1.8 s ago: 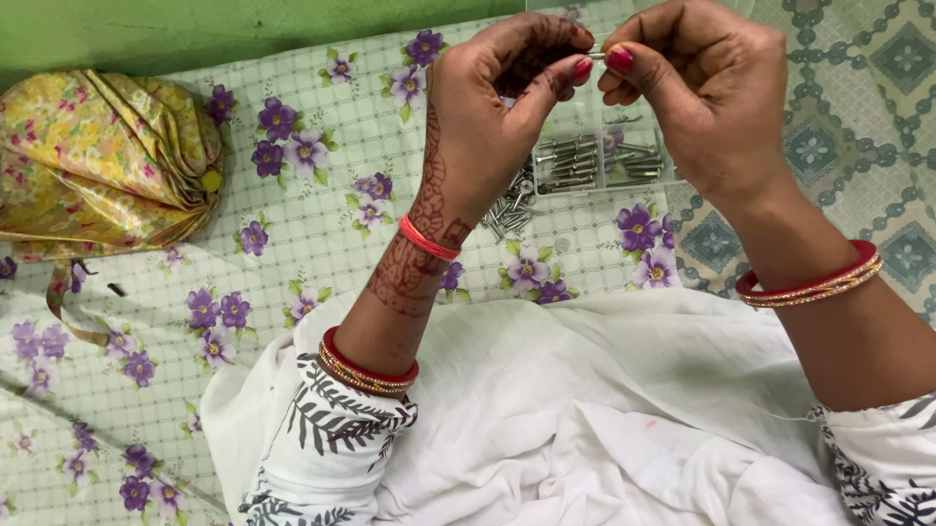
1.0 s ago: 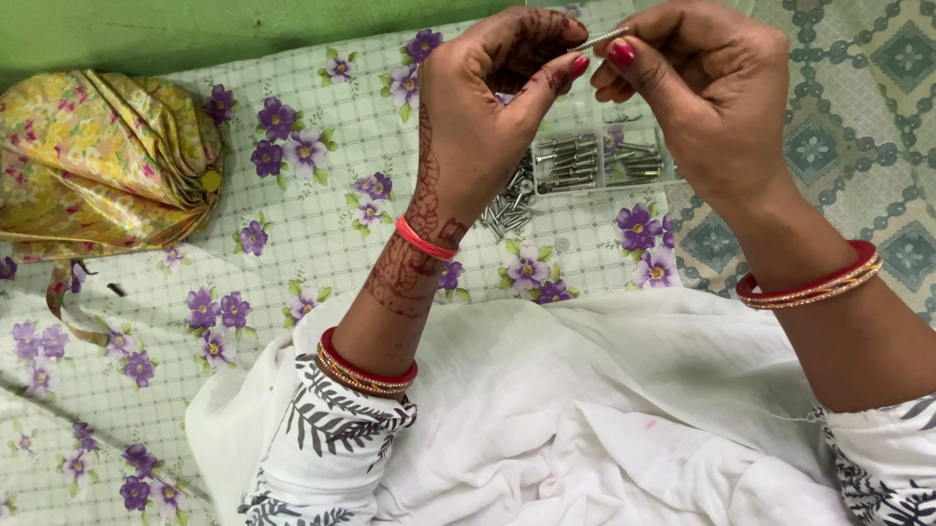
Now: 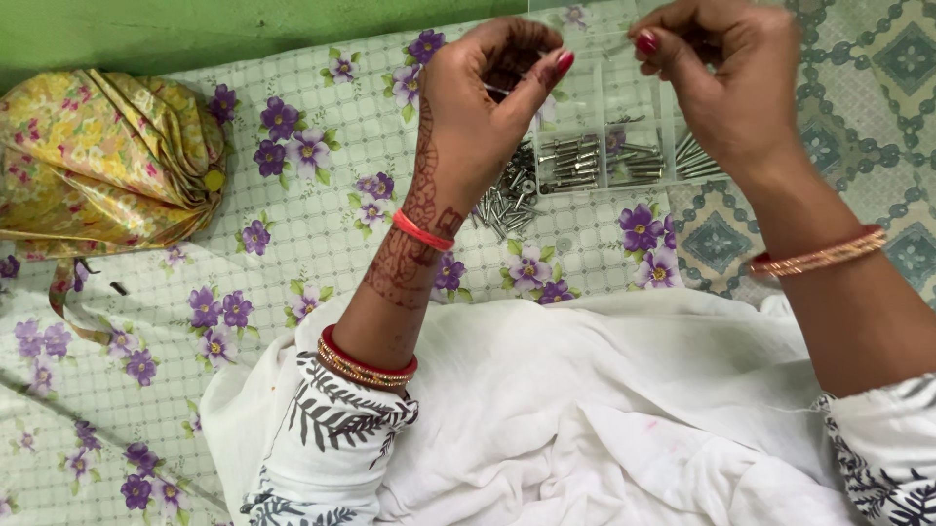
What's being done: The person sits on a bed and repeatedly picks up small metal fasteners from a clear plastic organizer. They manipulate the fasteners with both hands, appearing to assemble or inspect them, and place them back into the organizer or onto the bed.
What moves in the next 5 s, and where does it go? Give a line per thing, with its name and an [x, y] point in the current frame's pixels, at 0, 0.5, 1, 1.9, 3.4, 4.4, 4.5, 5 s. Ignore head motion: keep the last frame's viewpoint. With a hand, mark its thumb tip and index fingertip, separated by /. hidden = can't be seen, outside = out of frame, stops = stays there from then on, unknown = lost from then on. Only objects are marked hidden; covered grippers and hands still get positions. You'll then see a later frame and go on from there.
silver screw: [616, 47] [639, 103] [626, 117] [626, 117] [626, 117] [626, 117] [626, 117] hidden
left hand: [565, 54]/[552, 47] [520, 149]/[498, 130] [503, 167]/[478, 143] [478, 182]/[445, 158] [486, 132]/[485, 125] stops
right hand: [650, 31]/[640, 35] [654, 93]/[656, 91] [654, 105]/[648, 103] [676, 27]/[669, 20] [680, 131]/[637, 117] [671, 126]/[627, 112] [675, 120]/[635, 104] [621, 100]/[650, 92]

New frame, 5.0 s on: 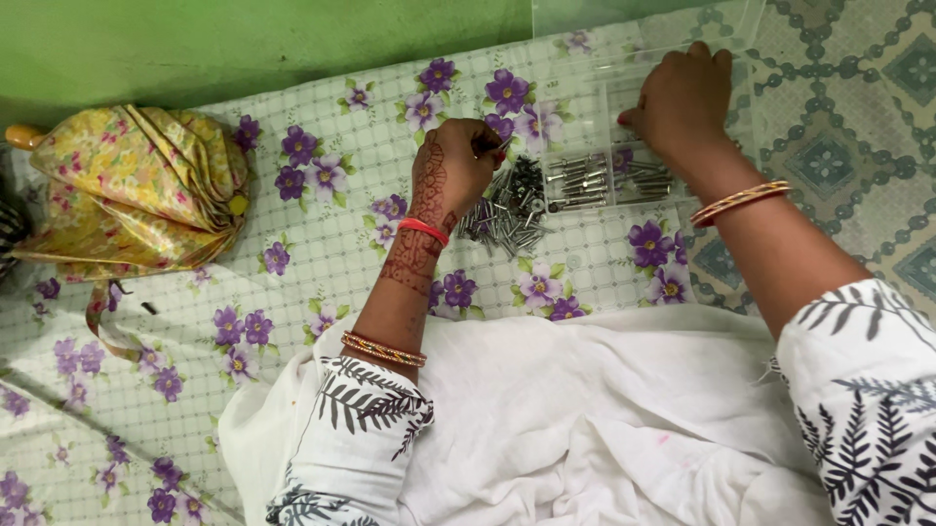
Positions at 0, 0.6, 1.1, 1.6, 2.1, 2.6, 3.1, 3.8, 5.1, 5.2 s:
silver screw: [503, 146] [503, 142] [505, 139] [503, 140] [502, 140] [504, 138] [557, 117] [602, 103] [589, 119] [583, 121]
left hand: [497, 151]/[498, 147] [499, 150]/[498, 147] [504, 147]/[499, 144] [503, 145]/[501, 142] [504, 145]/[499, 144] [505, 143]/[503, 142] [550, 126]/[556, 121] [580, 117]/[589, 104] [577, 123]/[573, 119] [577, 119]/[568, 116]
right hand: [625, 125]/[652, 118] [641, 102]/[654, 116] [643, 89]/[636, 77] [623, 119]/[618, 110] [616, 123]/[616, 111] [619, 114]/[625, 104] [580, 136]/[571, 120] [624, 101]/[625, 88] [603, 114]/[600, 106] [595, 119]/[591, 117]

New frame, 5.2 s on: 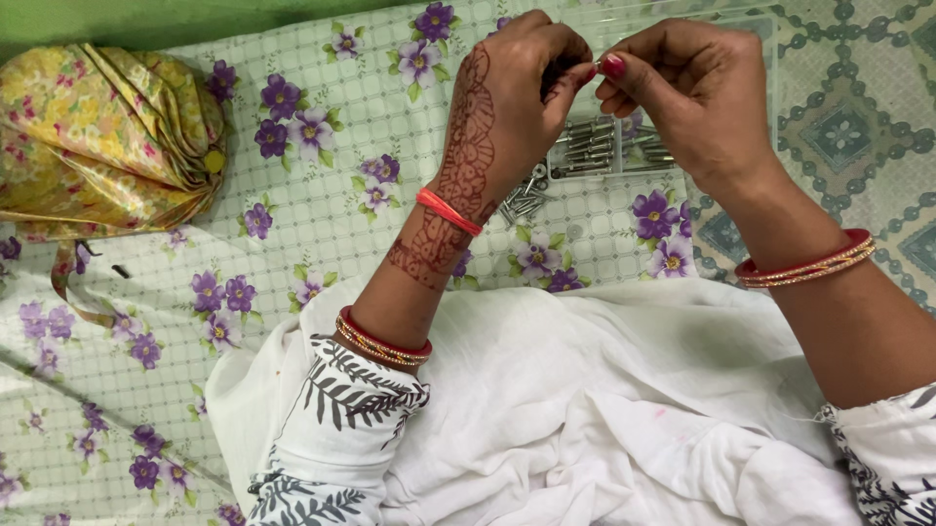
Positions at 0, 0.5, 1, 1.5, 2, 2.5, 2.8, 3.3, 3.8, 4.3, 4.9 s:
silver screw: [597, 64] [588, 57] [586, 57] [596, 59] [605, 56] [599, 47] [598, 45] [604, 44] [662, 73] [646, 93] [635, 103]
silver screw: hidden hidden hidden hidden hidden hidden hidden hidden hidden [590, 30] [605, 53]
left hand: [590, 62]/[579, 58] [593, 59]/[580, 51] [588, 55]/[577, 52] [601, 53]/[581, 49] [601, 51]/[583, 49] [600, 48]/[579, 44] [591, 48]/[578, 36] [595, 51]/[574, 43] [547, 32]/[564, 24] [583, 47]/[584, 17] [586, 58]/[595, 40]
right hand: [611, 62]/[606, 60] [612, 54]/[610, 58] [620, 39]/[618, 49] [618, 49]/[617, 60] [618, 56]/[616, 42] [616, 54]/[610, 50] [631, 39]/[604, 50] [636, 47]/[630, 34] [684, 63]/[679, 61] [667, 80]/[666, 83] [631, 36]/[619, 47]

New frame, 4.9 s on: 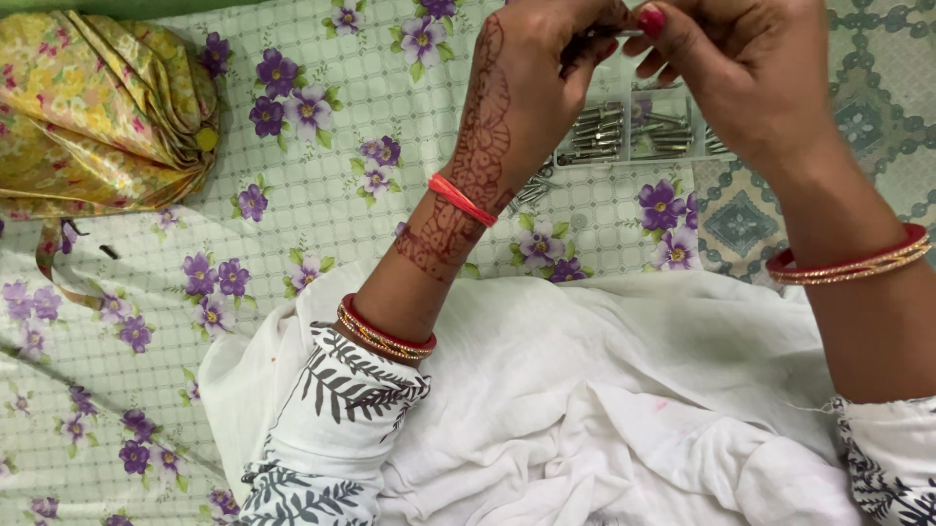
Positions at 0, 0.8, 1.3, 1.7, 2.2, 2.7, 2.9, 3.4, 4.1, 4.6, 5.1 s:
silver screw: [626, 32] [639, 9] [648, 8] [644, 7] [645, 7] [647, 4] [650, 2] [690, 57] [679, 75] stops
left hand: [605, 38]/[617, 19] [623, 12]/[608, 12] [625, 16]/[613, 30] [620, 5]/outside [626, 3]/[627, 3] [624, 6]/[617, 0] [626, 16]/[613, 3] [509, 102]/[492, 90] [484, 134]/[464, 108] [491, 150]/[462, 120] [479, 145]/[462, 115]
right hand: [655, 15]/[641, 27] [676, 11]/[661, 9] [683, 16]/[659, 11] [681, 13]/[655, 12] [682, 18]/[662, 15] [685, 10]/[663, 9] [714, 3]/outside [710, 42]/[707, 42] [707, 53]/[699, 47] [719, 40]/[706, 37] [690, 92]/[697, 69]

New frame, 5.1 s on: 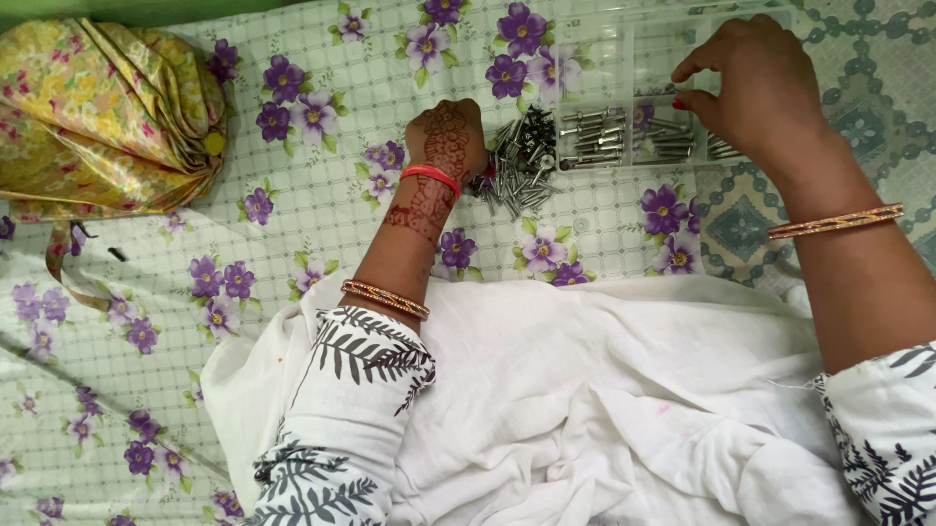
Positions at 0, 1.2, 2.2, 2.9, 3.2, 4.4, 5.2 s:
silver screw: hidden hidden [563, 88] [614, 46] [620, 35] [623, 24] [667, 32]
left hand: [477, 154]/[461, 125] [472, 148]/[463, 132] [555, 88]/[572, 45] [610, 43]/[599, 32] [608, 35]/[607, 20] [607, 28]/[603, 19] [608, 45]/[599, 21]
right hand: [679, 103]/[685, 81] [702, 86]/[699, 69] [626, 73]/[619, 52] [629, 43]/[623, 48] [642, 38]/[631, 31] [642, 39]/[631, 39] [675, 29]/[685, 34]

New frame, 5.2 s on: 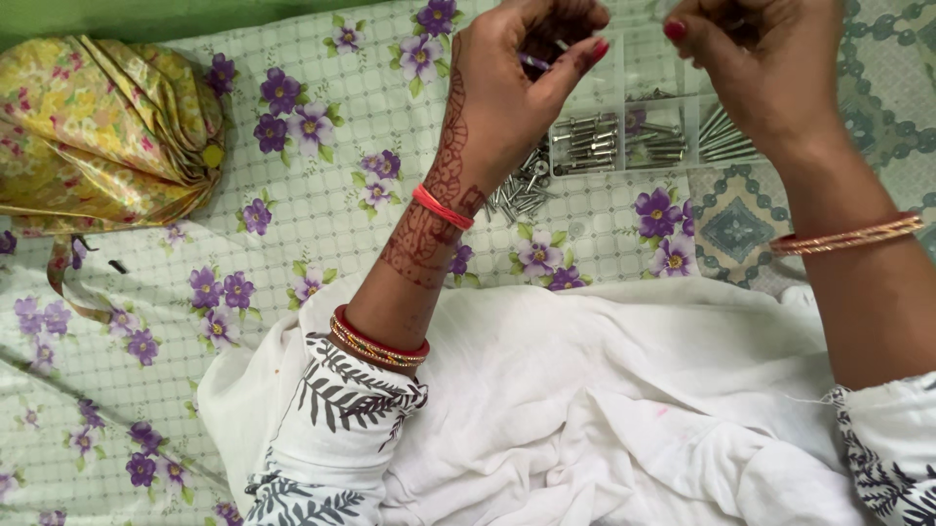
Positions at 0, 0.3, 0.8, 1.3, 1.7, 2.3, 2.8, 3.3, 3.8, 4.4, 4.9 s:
silver screw: [663, 26] [667, 82] hidden hidden hidden hidden hidden hidden hidden hidden hidden
silver screw: hidden hidden hidden hidden [495, 119] [611, 25] [587, 26] [597, 23] [617, 26] [619, 16] [622, 16]
left hand: [602, 41]/[591, 16] [518, 98]/[515, 93] [490, 167]/[470, 154] [489, 161]/[474, 156] [501, 119]/[494, 121] [584, 20]/[592, 4] [551, 22]/[574, 24] [578, 35]/[584, 28] [598, 28]/[602, 15] [606, 28]/[609, 17] [605, 19]/[608, 3]
right hand: [671, 23]/[681, 28] [676, 69]/[682, 68] [665, 64]/[671, 63] [606, 75]/[607, 70] [601, 96]/[597, 89] [636, 33]/[625, 11] [602, 29]/[608, 14] [612, 32]/[609, 18] [628, 17]/[628, 13] [641, 14]/[643, 1] [636, 7]/[635, 11]

